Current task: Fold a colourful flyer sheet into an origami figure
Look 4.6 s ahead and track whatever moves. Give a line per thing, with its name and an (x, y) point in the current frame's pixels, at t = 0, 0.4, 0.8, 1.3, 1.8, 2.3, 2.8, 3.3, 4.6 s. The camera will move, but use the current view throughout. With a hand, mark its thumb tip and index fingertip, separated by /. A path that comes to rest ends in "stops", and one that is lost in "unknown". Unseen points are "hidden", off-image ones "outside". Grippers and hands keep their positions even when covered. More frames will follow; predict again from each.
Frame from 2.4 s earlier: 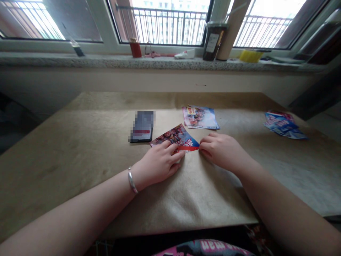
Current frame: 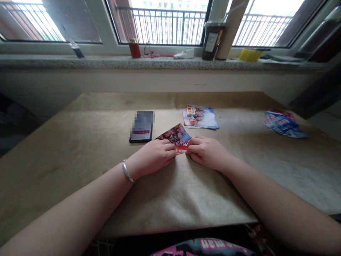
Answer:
left hand: (175, 157)/(174, 158) (172, 157)/(170, 161) (169, 158)/(170, 162) (168, 160)/(169, 163) (172, 161)/(174, 160) (173, 162)/(179, 155) (172, 159)/(174, 158) stops
right hand: (191, 153)/(187, 155) (191, 152)/(188, 154) (192, 152)/(188, 155) (192, 153)/(189, 155) (190, 157)/(181, 155) stops

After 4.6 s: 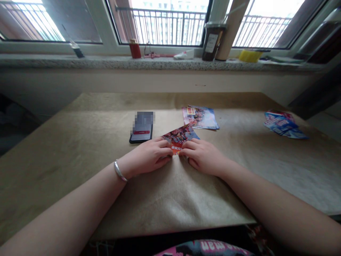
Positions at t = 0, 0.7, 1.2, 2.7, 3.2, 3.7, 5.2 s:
colourful folded flyer sheet: (180, 139) (179, 140) (183, 149) (179, 148) (179, 148) (180, 146) (185, 147)
left hand: (169, 158)/(172, 159) (170, 161)/(177, 154) (171, 162)/(182, 155) (173, 159)/(176, 154) (173, 160)/(175, 150) (173, 163)/(179, 146) (175, 162)/(183, 149)
right hand: (189, 157)/(180, 156) (191, 151)/(184, 151) (191, 150)/(183, 145) (187, 161)/(182, 146) (197, 157)/(185, 155) (191, 157)/(186, 158) (191, 156)/(192, 159)

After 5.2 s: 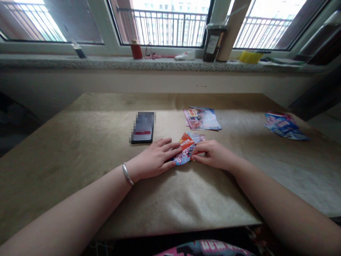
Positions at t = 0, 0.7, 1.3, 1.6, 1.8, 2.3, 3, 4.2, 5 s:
left hand: (177, 163)/(184, 150) (175, 161)/(178, 160) (175, 159)/(181, 157) (176, 159)/(181, 159) (176, 158)/(181, 159) (177, 165)/(185, 153) (175, 166)/(186, 154) (172, 154)/(180, 151) (169, 154)/(176, 152)
right hand: (192, 157)/(193, 160) (193, 155)/(195, 157) (191, 151)/(193, 151) (190, 150)/(195, 150) (191, 149)/(197, 151) (195, 148)/(200, 150) (196, 148)/(201, 148) (188, 156)/(182, 152) (190, 155)/(190, 156)

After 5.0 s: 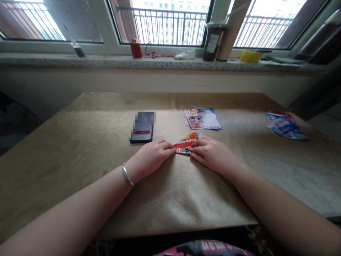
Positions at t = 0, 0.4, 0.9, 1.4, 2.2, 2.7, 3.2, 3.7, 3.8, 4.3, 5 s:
left hand: (169, 154)/(176, 152) (170, 154)/(176, 151) (168, 153)/(174, 152) (170, 154)/(177, 152) (171, 156)/(177, 154) (169, 156)/(175, 154) (170, 157)/(174, 156) (168, 157)/(170, 158) (167, 157)/(170, 159) (169, 157)/(173, 157) (171, 158)/(178, 158)
right hand: (190, 154)/(190, 155) (191, 154)/(192, 155) (187, 155)/(182, 152) (190, 154)/(184, 152) (187, 150)/(188, 147) (188, 148)/(190, 149) (189, 148)/(191, 149) (189, 148)/(191, 149) (189, 148)/(191, 149) (189, 149)/(192, 148) (189, 149)/(191, 150)

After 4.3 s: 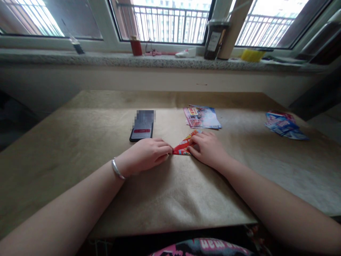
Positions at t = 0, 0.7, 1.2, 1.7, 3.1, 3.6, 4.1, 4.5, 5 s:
left hand: (168, 155)/(172, 155) (170, 157)/(177, 156) (169, 157)/(175, 155) (166, 158)/(168, 160) (174, 164)/(179, 159) (175, 164)/(181, 158) (175, 158)/(180, 157) (175, 157)/(183, 155) (173, 160)/(179, 156)
right hand: (188, 148)/(192, 146) (188, 147)/(190, 149) (188, 147)/(190, 148) (188, 147)/(191, 149) (186, 148)/(186, 147) (190, 152)/(188, 148) (187, 150)/(184, 147) (188, 151)/(185, 149) (183, 161)/(177, 162)

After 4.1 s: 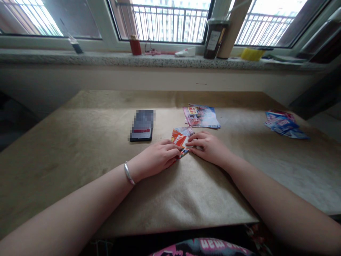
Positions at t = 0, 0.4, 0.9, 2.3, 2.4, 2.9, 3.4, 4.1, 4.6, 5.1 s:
left hand: (177, 158)/(182, 157) (177, 157)/(185, 155) (175, 160)/(181, 156) (174, 164)/(181, 155) (174, 164)/(181, 155) (174, 163)/(184, 158) (173, 163)/(184, 159) (174, 161)/(183, 157) (175, 153)/(180, 154) (175, 154)/(177, 153)
right hand: (189, 149)/(185, 147) (190, 151)/(186, 149) (185, 161)/(179, 162) (187, 160)/(180, 161) (188, 159)/(181, 160) (197, 151)/(192, 154) (203, 147)/(198, 148) (191, 158)/(187, 156) (189, 154)/(184, 156) (185, 154)/(183, 155)

